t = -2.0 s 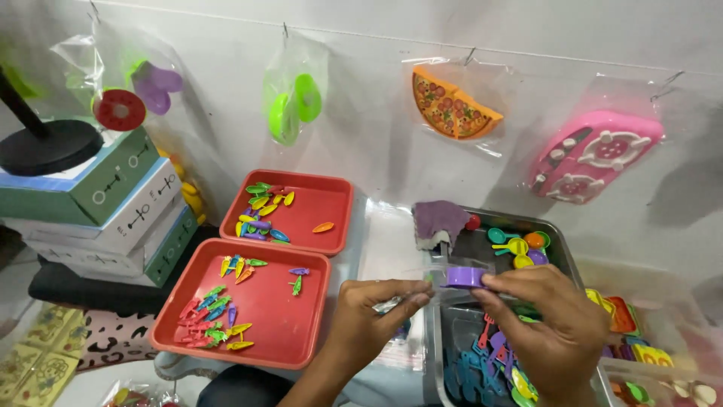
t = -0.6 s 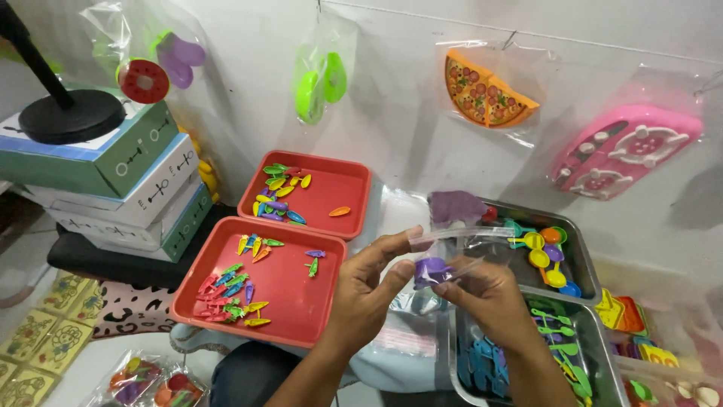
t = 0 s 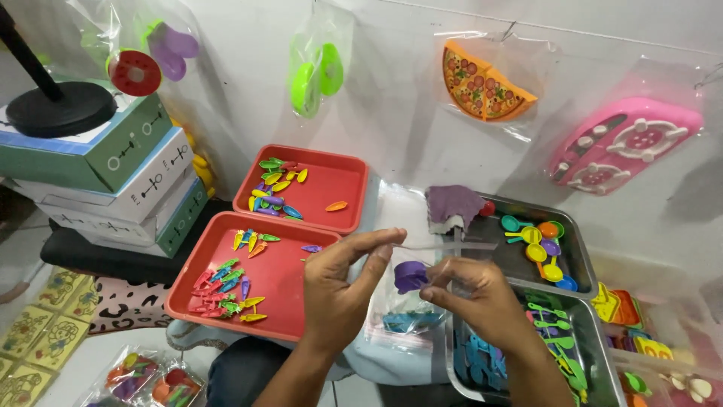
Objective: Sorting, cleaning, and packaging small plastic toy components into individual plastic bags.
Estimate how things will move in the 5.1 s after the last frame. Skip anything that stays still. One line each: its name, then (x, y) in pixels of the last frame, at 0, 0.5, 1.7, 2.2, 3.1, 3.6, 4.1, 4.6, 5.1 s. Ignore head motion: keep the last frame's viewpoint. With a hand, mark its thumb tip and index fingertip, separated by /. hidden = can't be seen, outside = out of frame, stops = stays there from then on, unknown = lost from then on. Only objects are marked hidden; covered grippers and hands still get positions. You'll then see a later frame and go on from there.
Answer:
clear plastic bag with blue toy stove: (420, 288) (434, 280) (444, 286) (450, 273) (440, 289) (403, 265) (410, 262) (412, 252) (432, 265)
purple toy pot: (411, 275) (436, 254) (447, 268) (446, 262) (429, 281) (366, 239) (378, 251) (377, 251) (392, 260)
green toy frying pan: hidden hidden hidden hidden hidden (426, 277) (431, 283) (422, 276) (512, 261)
left hand: (386, 253)/(397, 234) (436, 300)/(452, 285) (441, 313)/(450, 297) (444, 318)/(454, 292) (442, 321)/(445, 288) (394, 256)/(388, 222) (406, 271)/(402, 245) (399, 272)/(399, 248) (407, 281)/(409, 257)
right hand: (426, 297)/(430, 298) (461, 283)/(462, 239) (487, 259)/(486, 230) (482, 257)/(484, 231) (465, 263)/(466, 249) (450, 263)/(447, 251) (443, 271)/(441, 255) (428, 268)/(426, 257) (545, 278)/(538, 259)

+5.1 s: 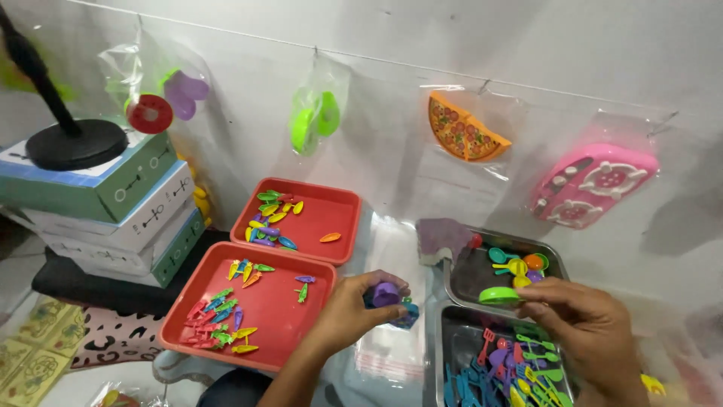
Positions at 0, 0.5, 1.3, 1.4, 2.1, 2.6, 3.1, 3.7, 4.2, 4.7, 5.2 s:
clear plastic bag with blue toy stove: (424, 300) (460, 298) (459, 310) (452, 312) (420, 316) (407, 303) (410, 300) (409, 292) (408, 295) (420, 308) (399, 285)
purple toy pot: (385, 294) (407, 315) (407, 319) (406, 321) (403, 306) (396, 301) (397, 311) (397, 297) (394, 299) (411, 307) (379, 274)
green toy frying pan: (498, 296) (538, 268) (520, 307) (504, 304) (434, 314) (424, 309) (421, 315) (422, 302) (420, 304) (440, 316) (412, 274)
left hand: (400, 315)/(402, 291) (422, 338)/(418, 316) (420, 342)/(422, 317) (421, 345)/(422, 321) (423, 327)/(423, 300) (408, 298)/(418, 282) (401, 292)/(406, 280) (396, 283)/(364, 237) (399, 280)/(390, 268) (418, 333)/(415, 300) (400, 287)/(388, 280)
right hand: (530, 313)/(523, 294) (572, 296)/(580, 281) (536, 308)/(541, 298) (523, 307)/(530, 294) (447, 308)/(444, 275) (431, 301)/(430, 293) (444, 295)/(440, 287) (441, 290)/(459, 255) (437, 292)/(442, 285) (465, 286)/(469, 284) (528, 270)/(449, 251)

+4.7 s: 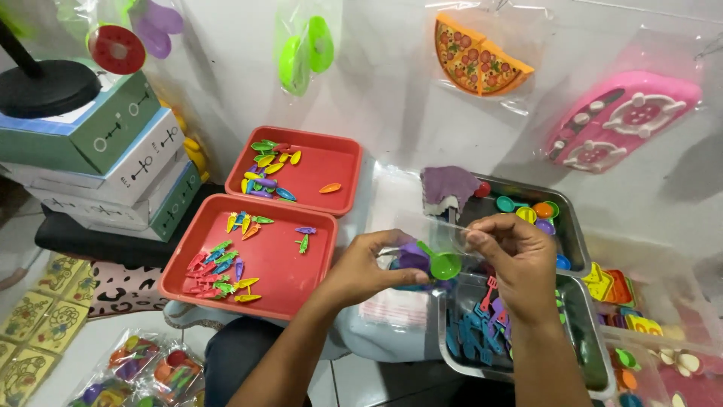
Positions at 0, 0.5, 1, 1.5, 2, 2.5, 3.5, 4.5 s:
clear plastic bag with blue toy stove: (424, 258) (401, 235) (402, 229) (412, 226) (427, 245) (443, 271) outside outside
purple toy pot: (413, 258) (380, 224) (380, 220) (397, 217) (419, 239) (446, 263) outside outside
green toy frying pan: (444, 266) (415, 223) (414, 219) (427, 215) (447, 241) (472, 272) outside outside
left hand: (421, 283)/(418, 250) (402, 236)/(389, 231) (399, 229)/(392, 232) (414, 266)/(408, 226) (426, 284)/(421, 247) (433, 307)/(429, 287) outside outside
right hand: (472, 234)/(476, 232) (541, 215)/(455, 198) (439, 268)/(442, 209) (447, 247)/(453, 205) (488, 226)/(493, 207) (494, 249)/(517, 189) (376, 327)/(349, 312) (255, 385)/(246, 355)

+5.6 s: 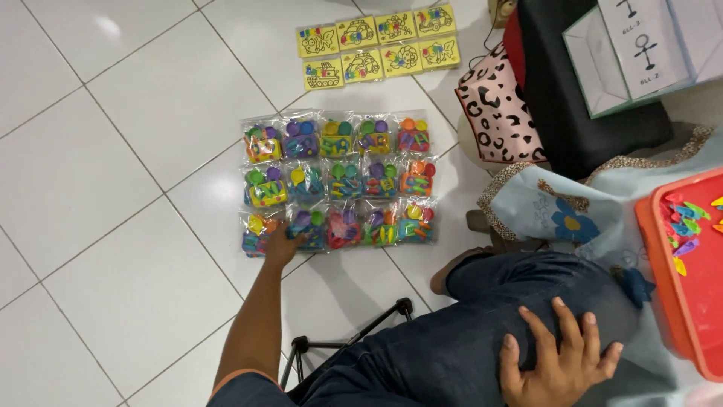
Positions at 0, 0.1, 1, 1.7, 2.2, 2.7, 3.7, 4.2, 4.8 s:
yellow toy stove with blue burners: hidden hidden hidden outside outside outside (699, 354) (705, 404) outside
left hand: (306, 238)/(292, 225) (301, 239)/(280, 223) (362, 241)/(363, 217) outside unknown
right hand: (508, 337)/(524, 312) (508, 337)/(525, 312) outside outside outside outside outside outside outside

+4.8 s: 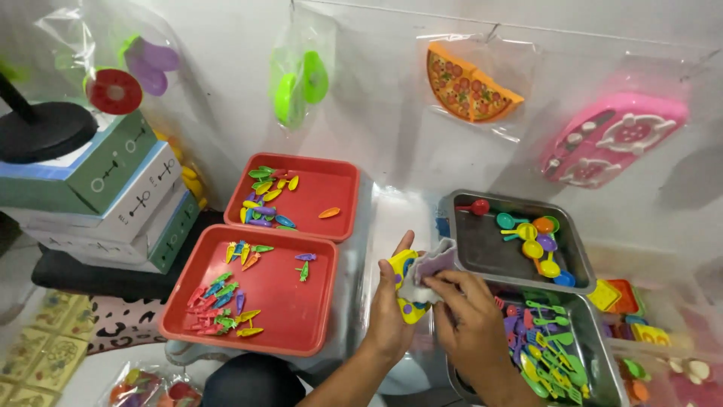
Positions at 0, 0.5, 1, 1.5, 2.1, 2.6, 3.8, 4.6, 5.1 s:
yellow toy stove with blue burners: (407, 286) (409, 301) (419, 319) (412, 314) (402, 290) (404, 296) (410, 289) (424, 287) (412, 297)
purple cleaning cloth: (430, 271) (443, 283) (449, 269) (450, 272) (432, 283) (436, 295) (429, 332) (448, 307) (441, 303)
left hand: (380, 261)/(411, 234) (395, 272)/(434, 245) (411, 283)/(430, 311) (430, 296)/(428, 307) (393, 254)/(420, 239) (398, 258)/(430, 255) (400, 274)/(422, 248) (432, 282)/(447, 270) (418, 272)/(435, 255)
right hand: (438, 308)/(426, 282) (446, 317)/(433, 289) (446, 309)/(438, 276) (454, 308)/(443, 281) (446, 325)/(435, 290) (437, 325)/(435, 297) (436, 322)/(442, 306) (451, 295)/(448, 284) (443, 302)/(445, 280)

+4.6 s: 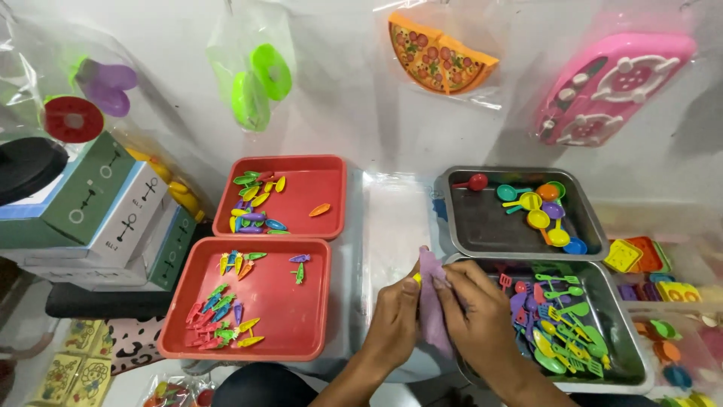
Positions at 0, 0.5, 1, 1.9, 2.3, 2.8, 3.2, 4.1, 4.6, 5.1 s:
yellow toy stove with blue burners: (417, 279) (407, 292) (415, 294) (400, 292) (401, 284) (378, 283) (382, 288) (384, 286) (399, 291) (416, 309)
purple cleaning cloth: (434, 301) (427, 297) (432, 292) (416, 292) (418, 301) (411, 302) (420, 294) (453, 287) (431, 292) (437, 278)
left hand: (414, 278)/(433, 260) (398, 269)/(419, 247) (402, 277)/(421, 255) (374, 273)/(403, 242) (374, 270)/(410, 243) (337, 268)/(377, 234) (344, 270)/(387, 235) (348, 256)/(389, 237) (365, 258)/(409, 244) (389, 265)/(415, 299)
right hand: (438, 287)/(434, 275) (432, 295)/(430, 272) (434, 301)/(434, 278) (431, 314)/(418, 292) (418, 329)/(404, 308) (413, 343)/(395, 322) (424, 324)/(416, 312) (470, 272)/(467, 258) (431, 311)/(423, 283) (440, 302)/(430, 276)

